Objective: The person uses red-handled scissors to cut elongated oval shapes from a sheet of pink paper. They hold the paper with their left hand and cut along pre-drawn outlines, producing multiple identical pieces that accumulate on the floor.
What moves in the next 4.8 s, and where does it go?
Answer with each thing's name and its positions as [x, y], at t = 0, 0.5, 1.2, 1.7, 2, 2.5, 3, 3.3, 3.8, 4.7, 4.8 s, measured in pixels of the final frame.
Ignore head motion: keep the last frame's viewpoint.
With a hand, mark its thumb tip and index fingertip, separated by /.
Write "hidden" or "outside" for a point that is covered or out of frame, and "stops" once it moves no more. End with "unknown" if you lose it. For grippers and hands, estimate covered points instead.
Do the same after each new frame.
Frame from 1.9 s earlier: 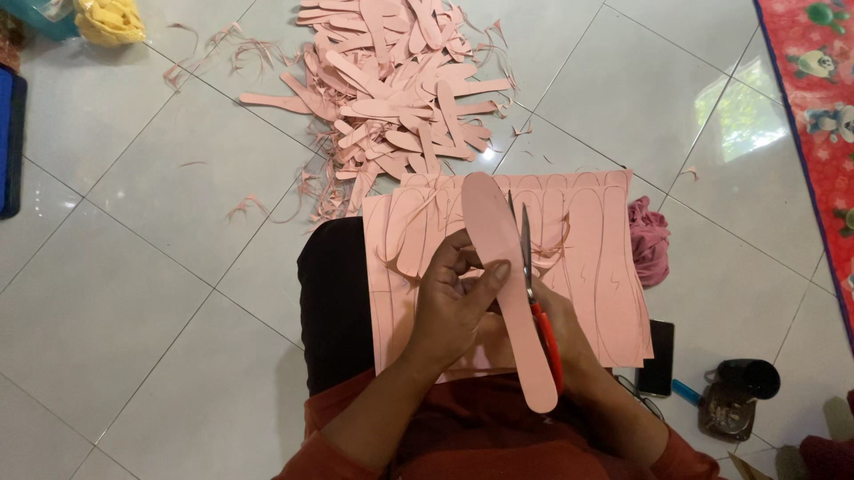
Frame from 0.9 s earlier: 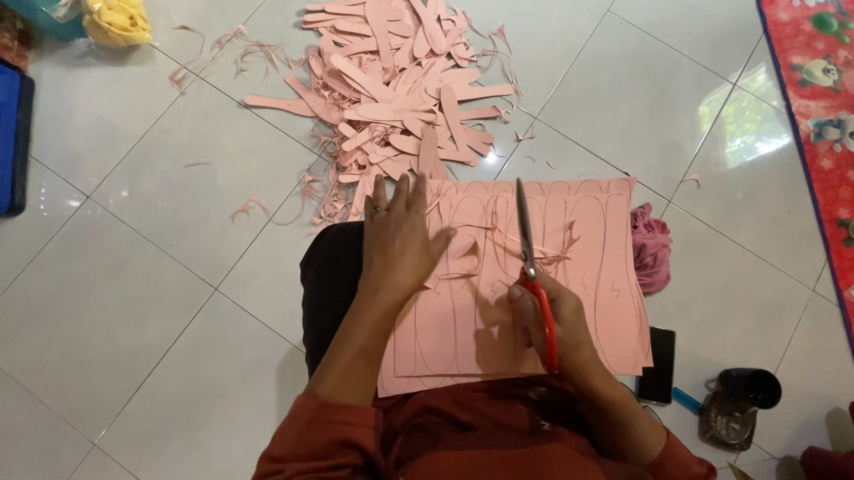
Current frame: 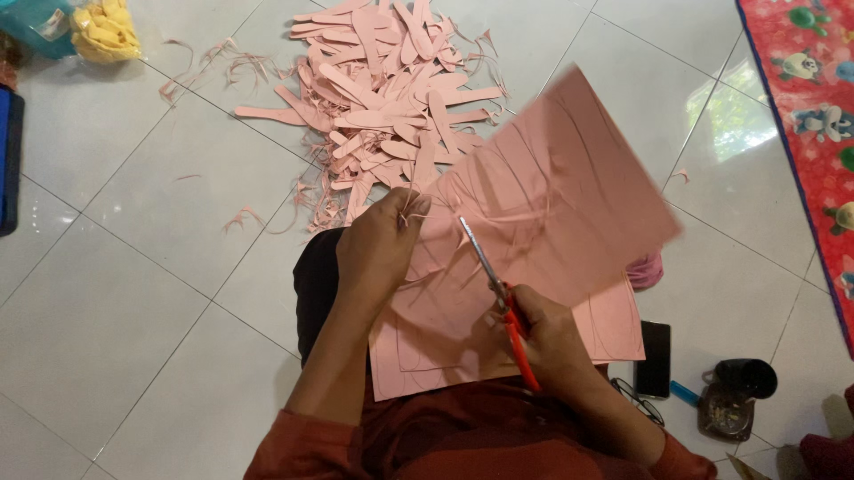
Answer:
red-handled scissors: [504, 299] [495, 309] [576, 267] [598, 255] [690, 248] [669, 172] [639, 181] [695, 197] [504, 334] stops
pink paper sheet with outlines: [534, 220] [540, 250] [433, 206] [479, 269] [499, 235] [492, 142] [470, 189] [418, 91] [493, 109] [496, 136] [498, 140]
stack of pink outlined sheets: [487, 327] [477, 335] [426, 218] [406, 232] [466, 353] stops
left hand: [422, 213]/[412, 219] [452, 255]/[434, 230] [480, 310]/[456, 280] [445, 247]/[411, 205] [365, 233]/[299, 204] [349, 269]/[325, 220] [343, 247]/[325, 209] [375, 189]/[347, 161] [405, 221]/[397, 195] [420, 247]/[416, 225] [423, 250]/[419, 230]
right hand: [496, 323]/[509, 314] [486, 333]/[509, 327] [542, 280]/[575, 272] [581, 282]/[605, 257] [655, 259]/[660, 218] [616, 189]/[630, 165] [596, 199]/[598, 180] [660, 195]/[650, 196] [507, 373]/[473, 343] [494, 342]/[494, 363] [499, 339]/[495, 361]

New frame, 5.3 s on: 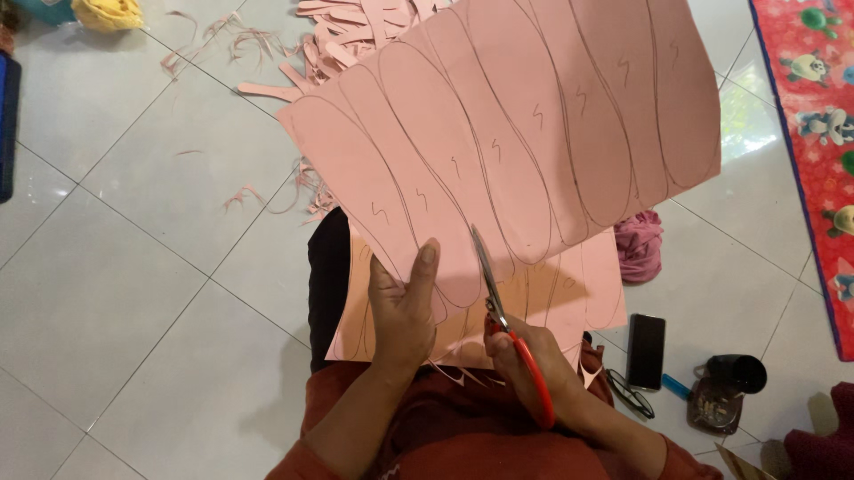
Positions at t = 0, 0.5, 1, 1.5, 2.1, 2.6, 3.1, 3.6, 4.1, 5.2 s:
red-handled scissors: [502, 321] [509, 311] [512, 311] [508, 312] [509, 308] [505, 310] [512, 309] [520, 320] [508, 315] [509, 318]
pink paper sheet with outlines: [510, 139] [528, 147] [541, 143] [519, 155] [529, 171] [531, 167] [540, 163] [514, 190] [542, 206] [536, 199]
left hand: [430, 251]/[427, 235] [445, 252]/[442, 231] [440, 253]/[432, 225] [435, 246]/[437, 228] [433, 252]/[436, 235] [435, 253]/[443, 240] [433, 249]/[442, 235] [425, 242]/[424, 224] [434, 255]/[441, 238] [436, 256]/[446, 239]
right hand: [492, 330]/[494, 354] [512, 314]/[496, 351] [513, 318]/[506, 350] [508, 328]/[497, 350] [529, 322]/[486, 339] [518, 330]/[497, 349] [511, 318]/[520, 351] [536, 328]/[504, 346] [513, 332]/[505, 358] [507, 334]/[486, 319]

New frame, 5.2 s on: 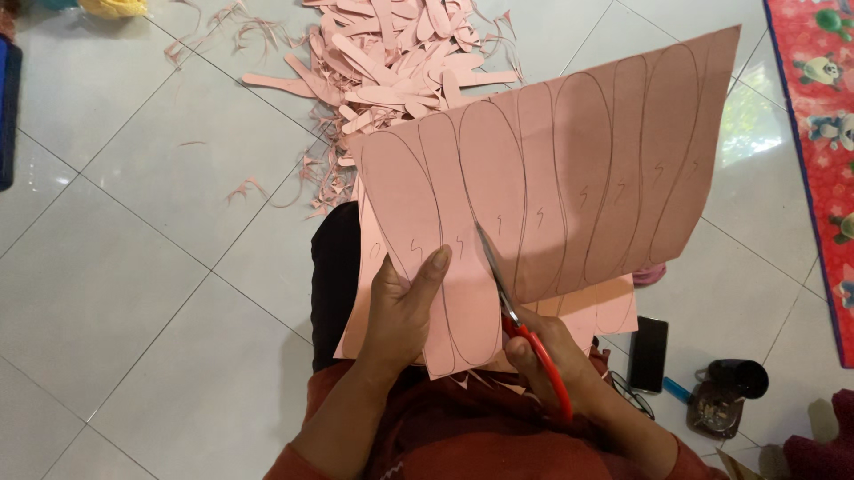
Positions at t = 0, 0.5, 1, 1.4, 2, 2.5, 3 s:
red-handled scissors: [512, 319] [512, 316] [514, 321] [512, 320] [515, 308] stops
pink paper sheet with outlines: [544, 200] [531, 204] [546, 225] [534, 226] [548, 238] [543, 232] [557, 245]
left hand: [441, 255]/[452, 238] [423, 243]/[427, 229] [440, 270]/[441, 245] [440, 267]/[448, 251] [442, 246]/[448, 233] [443, 236]/[449, 222] [453, 254]/[460, 241]
right hand: [511, 336]/[489, 319] [507, 330]/[499, 351] [503, 345]/[480, 322] [503, 330]/[486, 313] [498, 331]/[479, 321] [488, 342]/[479, 316] [481, 344]/[474, 293]

